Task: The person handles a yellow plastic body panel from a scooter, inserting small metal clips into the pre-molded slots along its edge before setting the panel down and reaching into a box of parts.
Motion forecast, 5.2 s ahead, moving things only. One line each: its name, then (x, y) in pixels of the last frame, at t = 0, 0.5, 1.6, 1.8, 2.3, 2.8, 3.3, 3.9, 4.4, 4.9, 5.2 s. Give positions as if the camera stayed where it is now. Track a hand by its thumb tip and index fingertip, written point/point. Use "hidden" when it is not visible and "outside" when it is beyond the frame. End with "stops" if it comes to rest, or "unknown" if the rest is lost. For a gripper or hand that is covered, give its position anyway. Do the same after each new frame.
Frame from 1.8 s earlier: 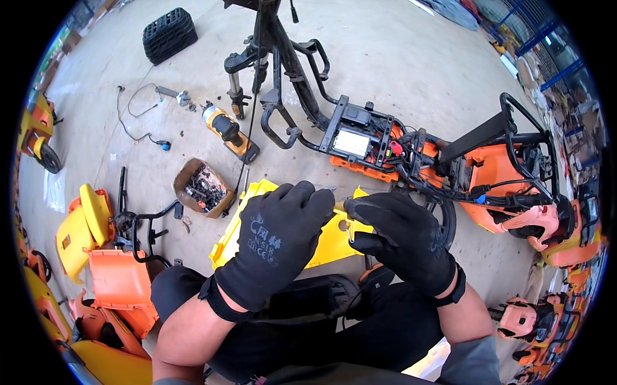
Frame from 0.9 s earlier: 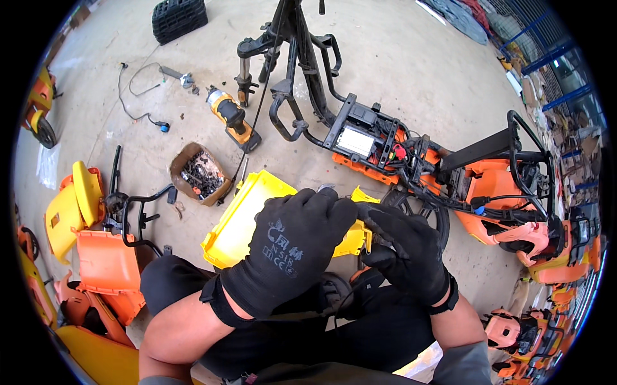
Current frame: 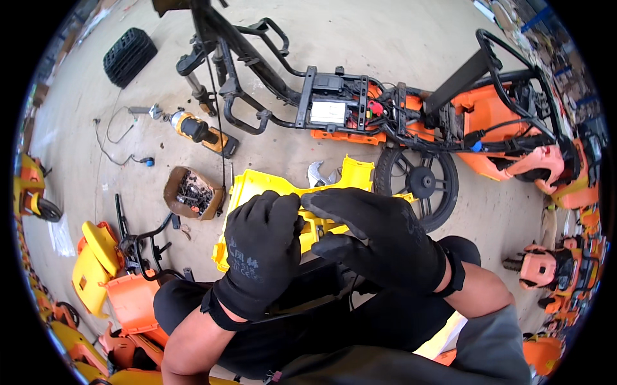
narrow yellow plastic panel: (323, 223) (339, 201) (336, 194) (340, 191) (347, 178) (347, 179) (346, 181) (347, 168) (347, 158) (357, 149) (356, 137)
small metal clip: hidden (273, 226) (270, 222) (273, 216) (280, 201) (277, 201) (279, 193) (310, 160) (327, 139) (334, 123) (347, 107)
left hand: (293, 224)/(295, 206) (263, 197)/(276, 181) (264, 194)/(264, 166) (260, 188)/(265, 160) (265, 180)/(263, 170) (262, 181)/(262, 169) (262, 177)/(263, 168) (256, 169)/(265, 160) (205, 148)/(218, 139) (244, 163)/(253, 154) (249, 167)/(257, 158)
right hand: (320, 249)/(313, 202) (344, 210)/(345, 155) (365, 190)/(347, 159) (368, 190)/(349, 158) (373, 187)/(355, 153) (371, 183)/(353, 153) (369, 185)/(352, 155) (385, 172)/(365, 141) (394, 166)/(375, 137) (395, 157)/(382, 128) (399, 152)/(388, 125)

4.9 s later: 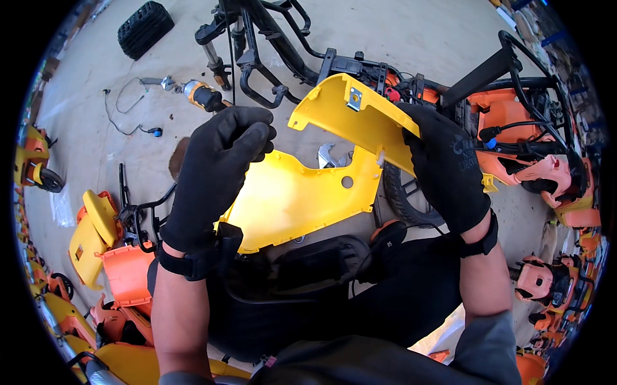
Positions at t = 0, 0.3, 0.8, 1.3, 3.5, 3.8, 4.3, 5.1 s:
narrow yellow plastic panel: (376, 127) (376, 115) (383, 111) (366, 151) (314, 187) (333, 172) (331, 187) (340, 162)
small metal clip: (355, 98) (370, 84) (377, 74) (334, 126) hidden hidden hidden hidden
left hand: (260, 127)/(269, 120) (264, 132)/(273, 125) (270, 135)/(276, 128) (292, 155)/(289, 121) (292, 166)/(294, 155) (292, 168)/(310, 146) (299, 155)/(305, 142) (289, 167)/(294, 154)
right hand: (413, 139)/(402, 108) (418, 135)/(409, 106) (423, 128)/(415, 104) (400, 155)/(388, 131) (355, 162)/(353, 148) (375, 162)/(364, 150) (364, 178)/(362, 158) (383, 150)/(385, 142)

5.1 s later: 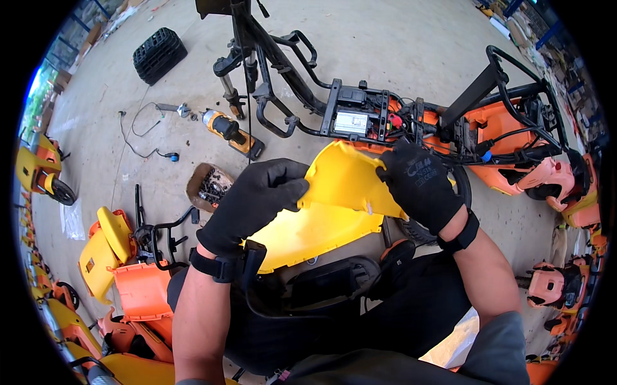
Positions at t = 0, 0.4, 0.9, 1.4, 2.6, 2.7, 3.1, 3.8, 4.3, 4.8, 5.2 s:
narrow yellow plastic panel: (349, 183) (359, 212) (361, 230) (352, 209) (336, 207) (338, 212) (331, 186) (327, 143) (322, 146) (324, 151) (328, 155)
left hand: (305, 188)/(308, 177) (334, 203)/(339, 161) (357, 259)/(368, 208) (322, 224)/(326, 179) (331, 209)/(332, 194) (332, 212)/(331, 196) (307, 182)/(313, 176) (293, 174)/(298, 153) (289, 161)/(293, 147) (290, 168)/(292, 153) (296, 180)/(298, 163)
right hand: (387, 171)/(388, 164) (370, 204)/(374, 199) (347, 221)/(350, 217) (346, 196)/(348, 187) (355, 189)/(353, 178) (356, 190)/(354, 179) (375, 177)/(358, 162) (346, 218)/(335, 196) (341, 228)/(335, 205) (347, 221)/(338, 202) (343, 219)/(333, 201)

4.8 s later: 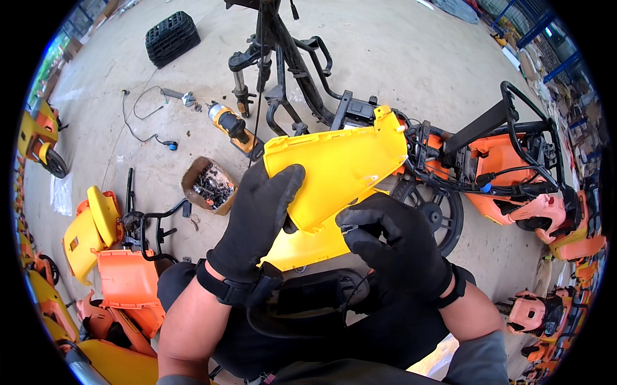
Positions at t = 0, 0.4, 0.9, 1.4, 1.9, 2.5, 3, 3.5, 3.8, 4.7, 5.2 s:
narrow yellow plastic panel: (339, 168) (342, 173) (344, 178) (339, 175) (325, 148) (329, 147) (352, 161) (340, 155) (321, 138) (311, 113) (319, 113)
small metal clip: (348, 228) (345, 229) (346, 220) (344, 219) hidden hidden hidden hidden hidden (352, 212) (352, 217)
left hand: (304, 181)/(306, 166) (308, 194)/(310, 175) (315, 201)/(313, 179) (303, 207)/(308, 174) (306, 172)/(318, 168) (307, 180)/(317, 168) (327, 189)/(330, 161) (330, 209)/(322, 171) (307, 176)/(305, 162) (296, 168)/(285, 126) (301, 174)/(288, 130)
right hand: (353, 240)/(347, 220) (351, 238)/(343, 220) (351, 230)/(341, 217) (351, 226)/(340, 218) (316, 255)/(315, 236) (315, 256)/(312, 238) (314, 268)/(304, 255) (312, 271)/(306, 261) (325, 251)/(313, 239) (363, 219)/(354, 203) (361, 221)/(352, 206)

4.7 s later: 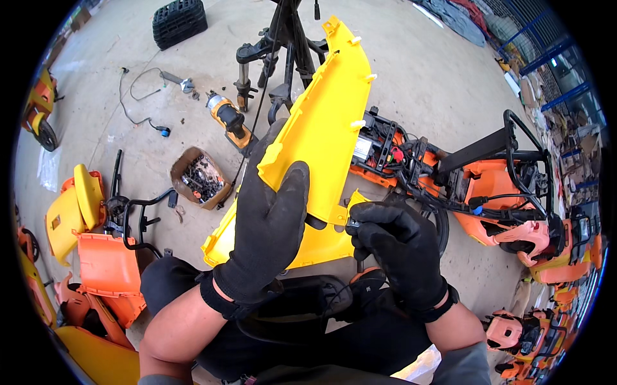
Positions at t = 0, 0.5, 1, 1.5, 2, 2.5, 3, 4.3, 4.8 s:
narrow yellow plastic panel: (326, 120) (334, 122) (336, 126) (337, 124) (341, 125) (343, 126) (345, 127) (381, 128) (344, 169)
small metal clip: (353, 224) (352, 229) (353, 233) (355, 233) (351, 236) (350, 235) (345, 237) (335, 237) (293, 233)
left hand: (304, 175)/(296, 129) (308, 182)/(298, 134) (313, 185)/(307, 137) (314, 183)/(304, 139) (314, 189)/(304, 143) unknown
right hand: (363, 233)/(355, 215) (361, 234)/(353, 219) (360, 234)/(355, 225) (362, 235)/(342, 233) (355, 236)/(339, 241) (354, 236)/(348, 243) (354, 234)/(346, 243) (344, 247)/(335, 233) (420, 185)/(413, 190)

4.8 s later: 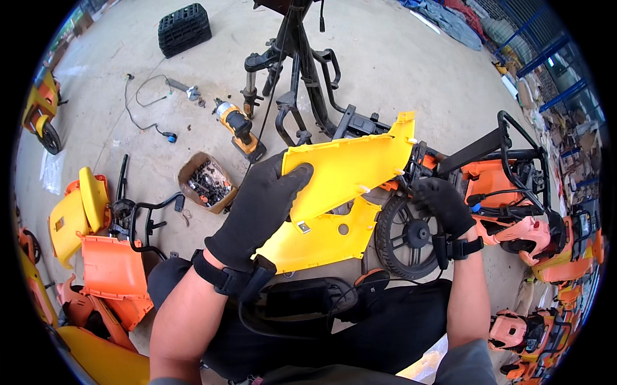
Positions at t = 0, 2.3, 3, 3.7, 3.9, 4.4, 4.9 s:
narrow yellow plastic panel: (349, 166) (397, 224) (404, 238) (400, 244) stops
large yellow panel with round hole: (308, 245) (308, 245) (308, 245) (308, 245) (285, 239) (294, 252) (301, 251)
left hand: (313, 170)/(316, 169) (269, 129)/(281, 120) (270, 136)/(280, 129) (249, 148)/(260, 137) (201, 139)/(214, 128) (198, 143)/(207, 138) (225, 147)/(232, 144)
right hand: (419, 184)/(412, 190) (426, 243)/(428, 243) (429, 262)/(432, 259) (356, 248)/(358, 244) (352, 249)/(348, 250) (337, 267)/(338, 269) (323, 277)/(329, 272)

